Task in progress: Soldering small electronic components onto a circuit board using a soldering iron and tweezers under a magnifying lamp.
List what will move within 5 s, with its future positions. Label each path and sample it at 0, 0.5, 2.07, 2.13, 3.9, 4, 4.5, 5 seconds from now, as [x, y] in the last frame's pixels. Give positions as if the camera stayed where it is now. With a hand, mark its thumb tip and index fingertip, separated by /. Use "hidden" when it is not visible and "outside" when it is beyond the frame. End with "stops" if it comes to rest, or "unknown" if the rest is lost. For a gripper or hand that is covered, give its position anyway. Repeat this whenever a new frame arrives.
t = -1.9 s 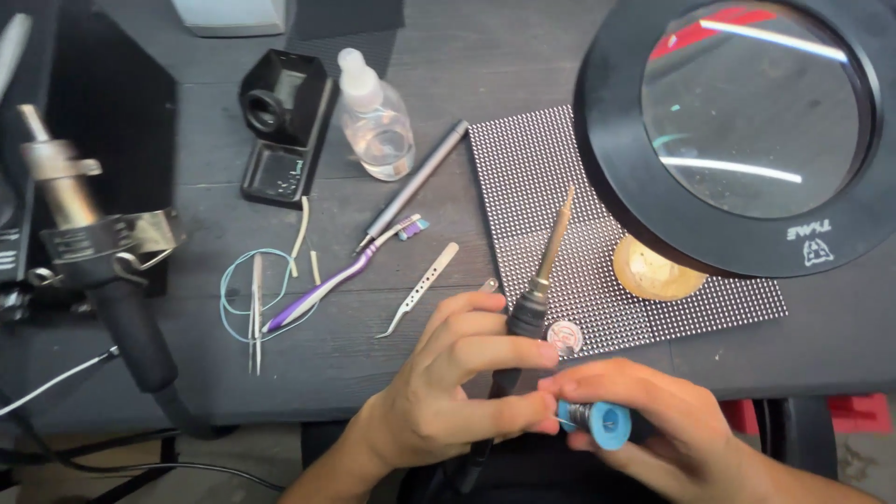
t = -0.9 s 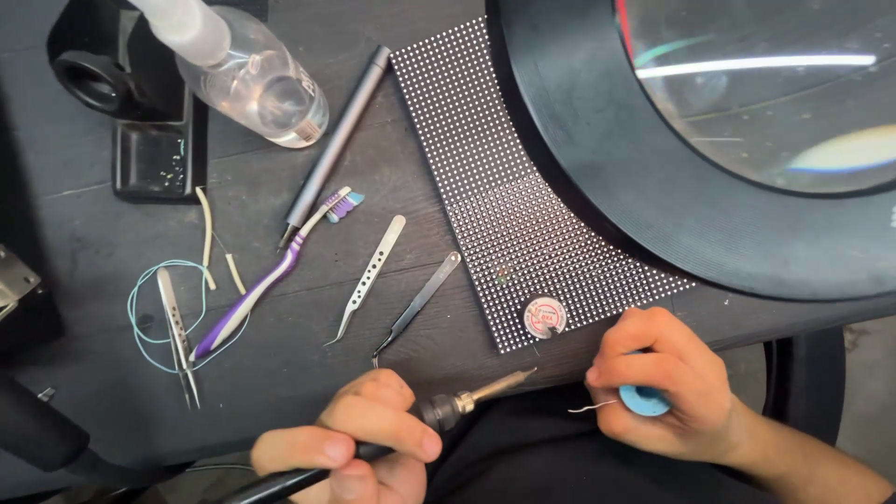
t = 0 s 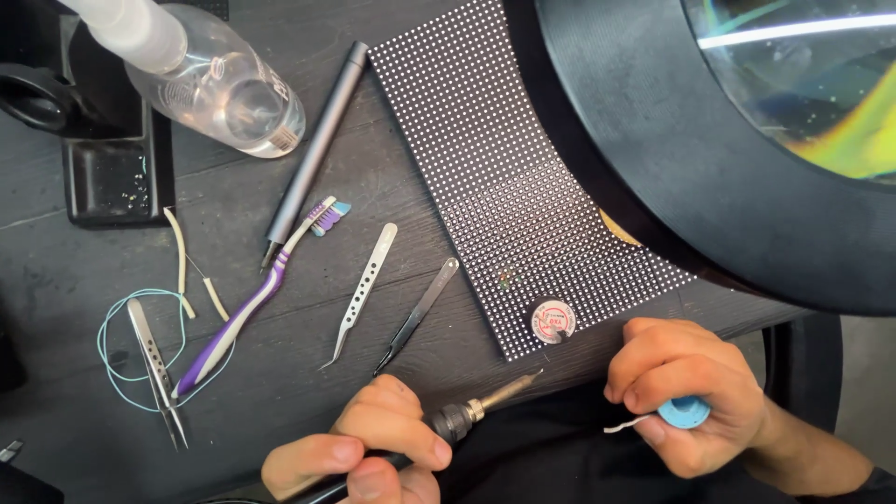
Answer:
black-handled soldering iron: [440, 427] [435, 418] [436, 412] [436, 412] outside outside outside outside
blue solder wire spool: [683, 410] [629, 388] [611, 384] [611, 384] hidden hidden hidden hidden
black curved tweezers: [417, 314] [417, 314] [417, 314] [417, 314] [417, 314] [417, 314] [371, 364] [369, 340]
left hand: [359, 474]/[351, 456] [358, 467]/[349, 443] [358, 472]/[350, 447] [357, 473]/[350, 446] outside/[300, 487] outside/[299, 497] outside/[287, 503] outside/[301, 503]
right hand: [636, 414]/[635, 403] [579, 359]/[582, 360] [567, 357]/[567, 353] [568, 357]/[566, 353] [781, 390]/[731, 351] [608, 455]/[547, 404] [370, 371]/[362, 365] [383, 336]/[366, 337]

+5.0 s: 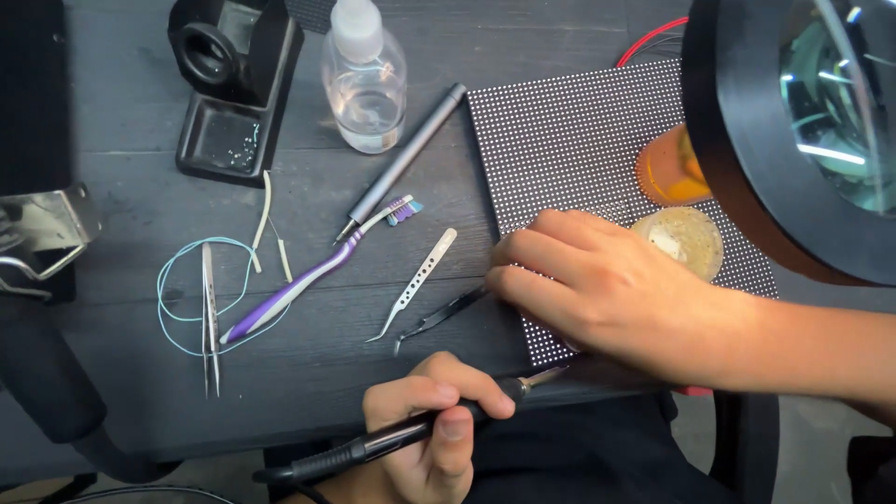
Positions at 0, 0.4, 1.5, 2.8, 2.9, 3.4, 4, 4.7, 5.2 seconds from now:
black-handled soldering iron: [469, 409] [478, 406] [525, 382] [542, 364] stops
black curved tweezers: [451, 309] [419, 318] [779, 404] [659, 366] [657, 361] stops
left hand: [457, 414]/[445, 396] [463, 412]/[451, 394] [487, 405]/[469, 389] [490, 398]/[484, 383] [489, 399]/[482, 382] [492, 400]/[483, 381] stops
right hand: [520, 280]/[500, 282] [465, 295]/[468, 295] [774, 414]/[751, 383] [651, 364]/[656, 338] [646, 357]/[654, 333] [643, 347]/[647, 333] [642, 348]/[656, 335] stops

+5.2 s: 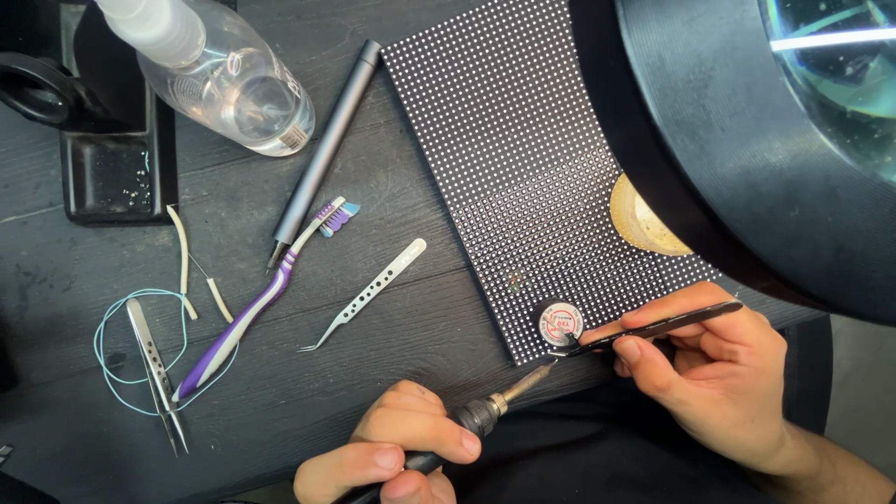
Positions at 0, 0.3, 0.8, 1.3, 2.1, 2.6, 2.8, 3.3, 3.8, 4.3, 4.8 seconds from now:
black-handled soldering iron: [466, 421] [466, 422] [467, 421] [466, 421] [463, 427] [457, 441] [451, 452] [422, 498] outside outside [520, 502]
black curved tweezers: [650, 329] [649, 329] [650, 331] [651, 331] [652, 331] [654, 339] [723, 375] [624, 412] [565, 352] [541, 288] [654, 418]
small round disc with red-and-white label: [560, 323] [560, 323] [560, 323] [560, 323] [560, 323] [560, 323] [560, 323] [560, 323] [543, 312] [526, 249] [522, 245]
left hand: [392, 489]/[387, 464] [391, 490]/[387, 465] [391, 486]/[387, 462] [391, 490]/[387, 464] [385, 491]/[383, 468] [377, 502]/[376, 478] outside/[367, 488] outside outside outside outside
right hand: [616, 345]/[631, 326] [618, 342]/[631, 326] [619, 345]/[631, 325] [614, 344]/[631, 324] [619, 345]/[636, 325] [627, 358]/[641, 333] [705, 389]/[705, 360] [592, 413]/[553, 338] [574, 361]/[523, 300] [566, 308]/[507, 235] outside/[657, 480]

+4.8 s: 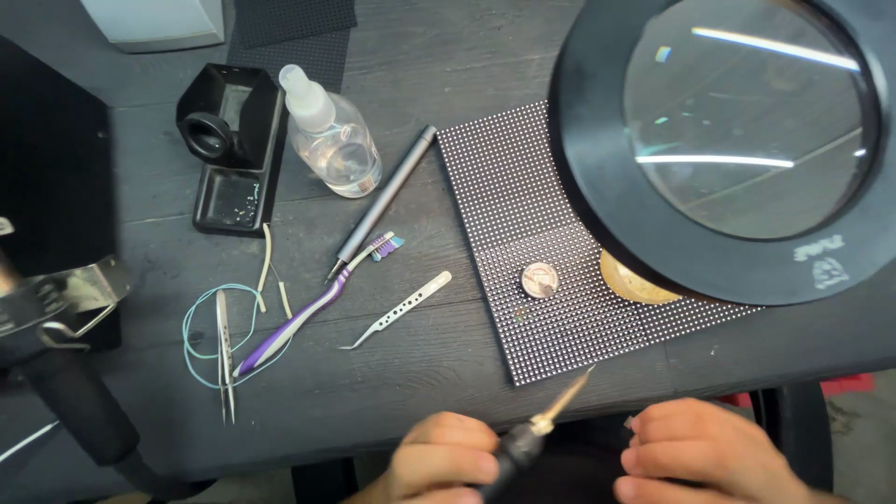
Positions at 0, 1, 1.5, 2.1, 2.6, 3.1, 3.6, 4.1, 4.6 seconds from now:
black-handled soldering iron: [515, 451] [687, 444] [770, 433] [715, 406] [680, 362] [680, 393] [691, 376] [686, 367] [686, 380]
black curved tweezers: [630, 423] [674, 493] outside [481, 283] [474, 258] [452, 257] [456, 262] [465, 271] [482, 271]
left hand: outside/[470, 485] outside outside/[715, 482] [486, 270]/[506, 291] [486, 263]/[495, 264] [484, 279]/[478, 259] [487, 278]/[481, 267] [492, 284]/[489, 276] [510, 281]/[502, 273]
right hand: [645, 499]/[629, 473] [676, 430]/[664, 435] [730, 443]/[710, 400] [709, 381]/[681, 430] [722, 420]/[732, 415] [753, 440]/[711, 384] [734, 415]/[751, 390] [731, 405]/[744, 380] [711, 379]/[645, 359]

